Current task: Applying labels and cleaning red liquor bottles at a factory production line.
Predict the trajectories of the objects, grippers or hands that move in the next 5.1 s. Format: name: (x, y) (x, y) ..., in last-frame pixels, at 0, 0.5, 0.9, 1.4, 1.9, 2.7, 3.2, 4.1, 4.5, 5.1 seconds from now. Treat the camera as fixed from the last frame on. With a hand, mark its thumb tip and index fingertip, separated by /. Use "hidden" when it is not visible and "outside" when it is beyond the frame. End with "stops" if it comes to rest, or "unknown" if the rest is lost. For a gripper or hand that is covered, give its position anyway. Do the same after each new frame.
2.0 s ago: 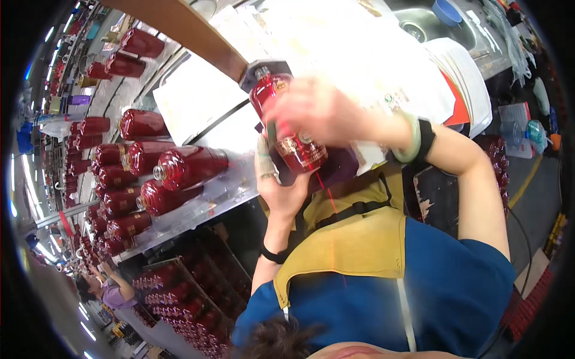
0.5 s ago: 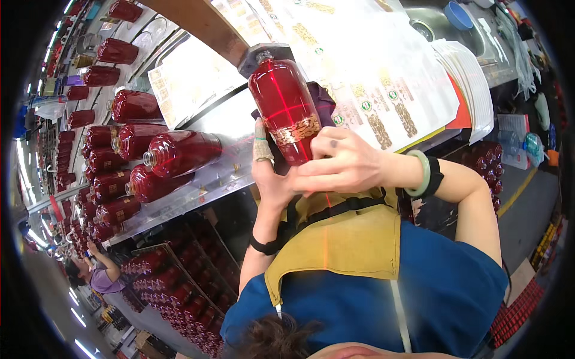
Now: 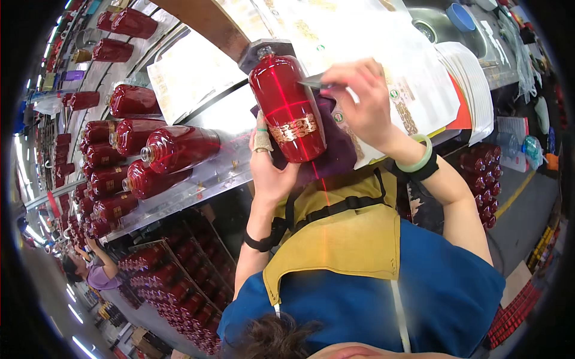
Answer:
dark green scraper card: (314, 82) (323, 89) (325, 109) (339, 81) (302, 126) (310, 143) (306, 150) (331, 114) (336, 117) (366, 121)
left hand: (302, 150)/(265, 112) (295, 149)/(296, 115) (298, 148)/(272, 119) (313, 142)/(269, 101) (315, 142)/(274, 98) (310, 146)/(263, 107) (304, 148)/(271, 113) (301, 143)/(265, 107) (314, 160)/(267, 108) (238, 96)/(225, 76)
right hand: (326, 103)/(322, 96) (327, 82)/(329, 63) (323, 101)/(329, 84) (340, 79)/(335, 65) (327, 146)/(308, 145) (333, 158)/(316, 156) (330, 165)/(313, 158) (326, 109)/(339, 96) (337, 108)/(349, 95) (325, 141)/(337, 100)

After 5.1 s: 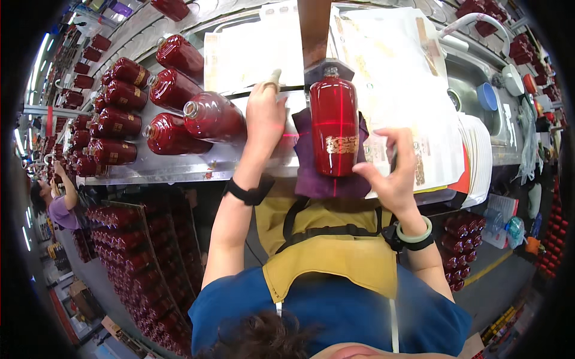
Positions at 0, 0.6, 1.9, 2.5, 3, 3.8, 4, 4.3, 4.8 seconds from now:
dark green scraper card: (394, 157) hidden (371, 119) (370, 118) (371, 118) (372, 118) (371, 117) (372, 117) (356, 151)
square gold character label: hidden (303, 81) (336, 120) stops
left hand: (282, 98)/(279, 75) (294, 88)/(297, 69) (330, 112)/(314, 90) (326, 109)/(312, 89) (328, 112)/(313, 91) stops
right hand: (354, 163)/(376, 133) (337, 169)/(349, 122) (342, 113)/(352, 89) (341, 112)/(351, 89) (339, 115)/(352, 90) (339, 115)/(352, 90) (339, 114)/(351, 89) (338, 115)/(351, 89) (360, 134)/(360, 122)

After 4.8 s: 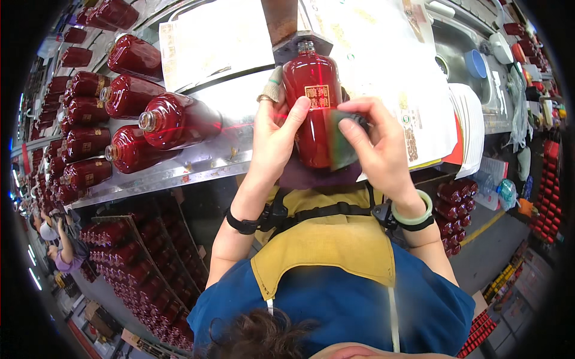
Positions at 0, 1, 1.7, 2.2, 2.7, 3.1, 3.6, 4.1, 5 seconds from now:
dark green scraper card: (344, 137) (339, 139) (355, 93) (355, 93) (355, 92) (356, 93) (357, 94) (360, 89) (328, 143)
left hand: (306, 98)/(288, 71) (304, 96)/(288, 70) (304, 86)/(284, 64) (305, 86)/(284, 64) (307, 87)/(284, 64) (306, 88)/(285, 65) (305, 87)/(285, 65) (300, 90)/(287, 69) (239, 83)/(271, 69)
right hand: (347, 118)/(346, 104) (341, 123)/(340, 109) (321, 98)/(336, 92) (325, 94)/(335, 93) (321, 97)/(334, 89) (322, 97)/(334, 88) (322, 97)/(334, 88) (360, 79)/(354, 64) (347, 142)/(335, 142)

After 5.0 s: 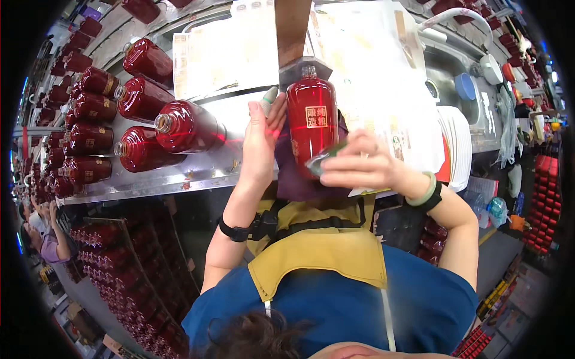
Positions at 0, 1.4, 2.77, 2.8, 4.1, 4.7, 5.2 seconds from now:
red liquor bottle: (313, 124) (293, 185) (108, 68) (108, 67) hidden hidden hidden
red liquor bottle: (190, 127) (190, 127) (190, 127) (190, 127) (317, 134) (312, 127) (310, 127)
dark green scraper card: (323, 159) (374, 79) (375, 131) (374, 131) hidden hidden hidden
left hand: (247, 101)/(275, 90) (301, 179)/(294, 136) (119, 73)/(104, 80) (116, 80)/(111, 81) (291, 112)/(304, 118) (263, 107)/(261, 99) (261, 67)/(260, 52)
right hand: (340, 158)/(330, 158) (382, 77)/(388, 62) (379, 128)/(381, 119) (381, 128)/(381, 120) (326, 145)/(338, 114) (318, 146)/(340, 105) (315, 150)/(337, 104)

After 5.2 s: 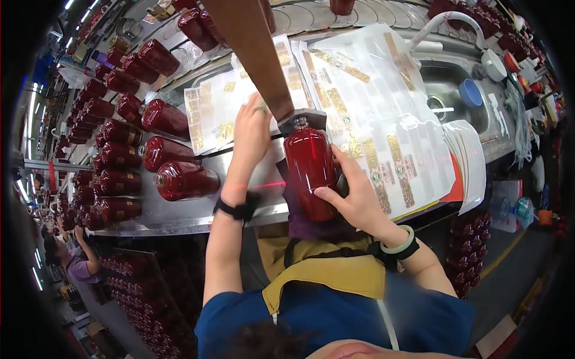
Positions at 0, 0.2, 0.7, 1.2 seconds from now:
red liquor bottle: (311, 171) (308, 174) (311, 172) (309, 157)
left hand: (265, 115)/(262, 102) (279, 112)/(287, 95) (264, 133)/(264, 131) (322, 186)/(321, 170)
right hand: (317, 192)/(336, 146) (316, 192)/(334, 147) (330, 186)/(338, 146) (324, 150)/(321, 155)

